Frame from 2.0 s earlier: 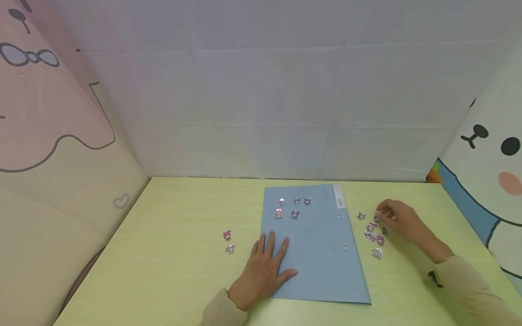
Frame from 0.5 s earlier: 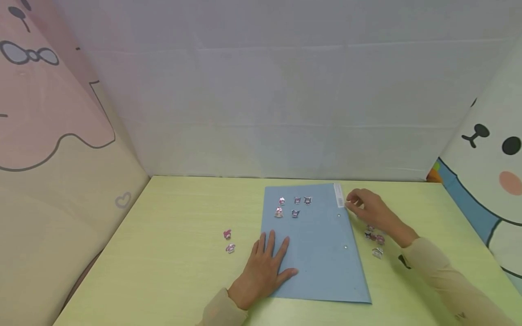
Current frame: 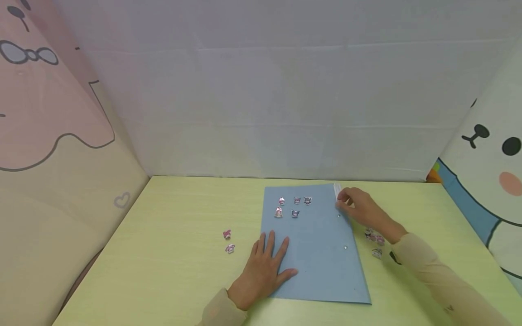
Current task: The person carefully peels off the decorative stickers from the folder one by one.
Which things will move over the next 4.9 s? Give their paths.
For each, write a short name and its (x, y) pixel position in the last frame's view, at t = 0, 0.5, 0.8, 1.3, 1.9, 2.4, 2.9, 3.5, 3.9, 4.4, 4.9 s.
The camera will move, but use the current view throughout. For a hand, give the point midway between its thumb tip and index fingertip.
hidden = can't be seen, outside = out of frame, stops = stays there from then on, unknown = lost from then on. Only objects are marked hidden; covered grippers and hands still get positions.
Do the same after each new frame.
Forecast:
dark purple Kuromi sticker: (308, 200) (308, 200) (308, 200) (308, 200) (308, 200) (308, 201) (308, 201) (308, 201) (311, 199) (320, 201) (326, 206)
right hand: (338, 202) (328, 201) (324, 201) (317, 200) (309, 201) (308, 201) (309, 200) (310, 198) (315, 198) (323, 200) (331, 203)

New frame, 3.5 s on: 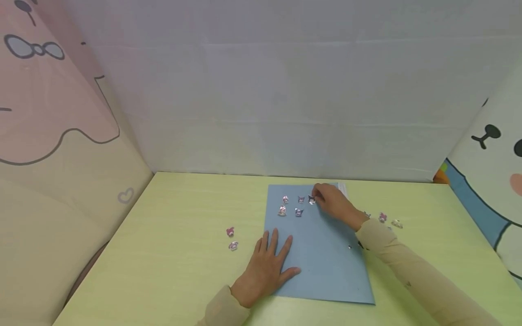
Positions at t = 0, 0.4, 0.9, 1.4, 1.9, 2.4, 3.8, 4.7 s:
dark purple Kuromi sticker: (312, 200) (315, 198) (324, 200) (331, 205) (341, 209) (347, 212) (372, 227) (392, 245)
right hand: (314, 197) (318, 196) (327, 199) (335, 202) (344, 206) (351, 210) (375, 225) (393, 243)

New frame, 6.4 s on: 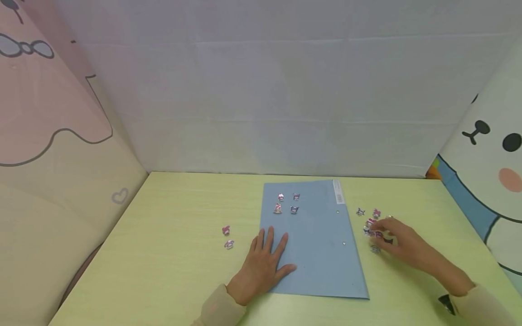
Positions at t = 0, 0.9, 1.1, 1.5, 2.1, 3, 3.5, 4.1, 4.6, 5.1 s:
right hand: (371, 236) (350, 238) (347, 240) (343, 244) stops

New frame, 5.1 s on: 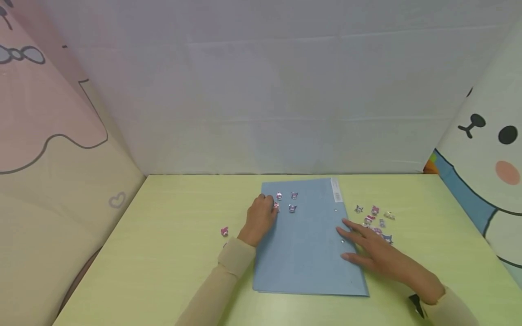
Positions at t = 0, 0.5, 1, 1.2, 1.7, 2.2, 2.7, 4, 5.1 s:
pink and white character sticker: (277, 207) (277, 208) (276, 208) (273, 208) (267, 209) (260, 210) (251, 213) hidden hidden
left hand: (274, 208) (275, 206) (274, 205) (271, 205) (265, 205) (258, 208) (250, 211) (246, 211) (265, 204)

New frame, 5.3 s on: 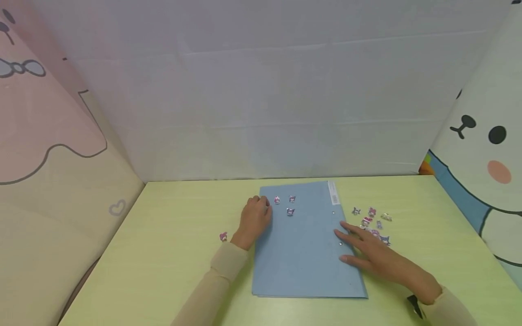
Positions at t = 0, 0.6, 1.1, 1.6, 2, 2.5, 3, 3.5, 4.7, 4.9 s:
purple Kuromi sticker: (290, 212) (290, 212) (290, 212) (292, 212) (291, 213) (291, 212) (288, 211) (281, 210) (266, 209) (264, 210)
left hand: (267, 207) (279, 206) (287, 208) (288, 210) (287, 211) (286, 210) (283, 207) (276, 206) (262, 206) (260, 206)

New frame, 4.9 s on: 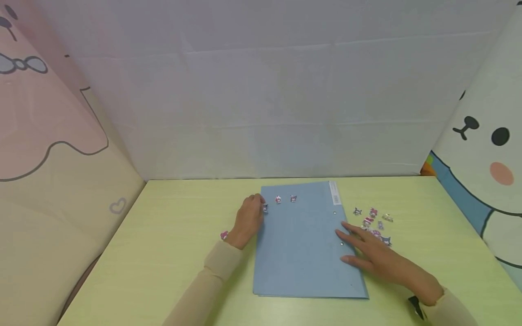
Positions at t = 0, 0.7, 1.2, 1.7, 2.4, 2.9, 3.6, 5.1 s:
purple Kuromi sticker: (265, 209) (255, 208) (246, 210) (239, 213) (235, 216) (234, 217) hidden (233, 216)
left hand: (262, 205) (252, 206) (242, 209) (235, 211) (232, 215) (232, 216) (240, 210) (265, 203)

